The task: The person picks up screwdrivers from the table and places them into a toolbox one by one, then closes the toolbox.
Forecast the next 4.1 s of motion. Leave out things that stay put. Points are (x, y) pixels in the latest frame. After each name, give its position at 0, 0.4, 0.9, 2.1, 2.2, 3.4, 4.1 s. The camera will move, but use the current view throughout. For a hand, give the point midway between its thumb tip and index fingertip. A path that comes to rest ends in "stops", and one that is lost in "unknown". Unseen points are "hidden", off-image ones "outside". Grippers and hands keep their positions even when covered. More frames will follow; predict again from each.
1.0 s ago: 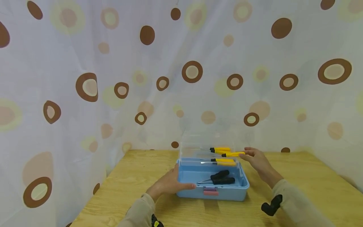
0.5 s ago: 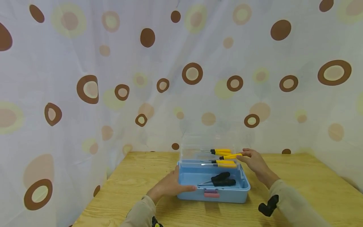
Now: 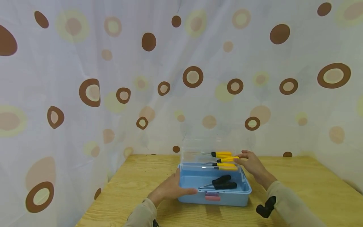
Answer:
left hand: (194, 175) (194, 174) (194, 174) (188, 165) (185, 160) (188, 147) (188, 148)
right hand: (237, 156) (235, 157) (235, 157) (242, 151) (244, 149) (239, 145) (236, 145)

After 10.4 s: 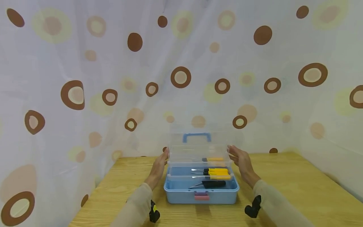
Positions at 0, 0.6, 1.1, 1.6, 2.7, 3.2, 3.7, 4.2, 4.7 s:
left hand: (173, 148) (172, 147) (173, 149) (172, 154) (175, 163) (176, 169) (176, 172) stops
right hand: (233, 144) (233, 145) (234, 148) (234, 152) (232, 161) (233, 167) (232, 171) stops

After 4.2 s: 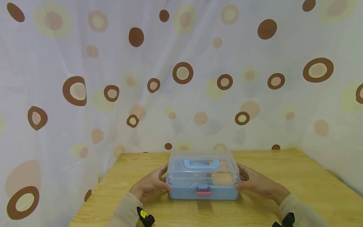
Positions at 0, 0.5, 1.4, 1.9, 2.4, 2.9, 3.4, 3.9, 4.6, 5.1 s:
left hand: (177, 170) (177, 170) (183, 158) (196, 163) (199, 172) (200, 174) (200, 174) stops
right hand: (235, 169) (236, 169) (246, 165) (229, 192) (211, 203) (210, 199) (210, 198) (210, 197) (210, 194) (210, 194)

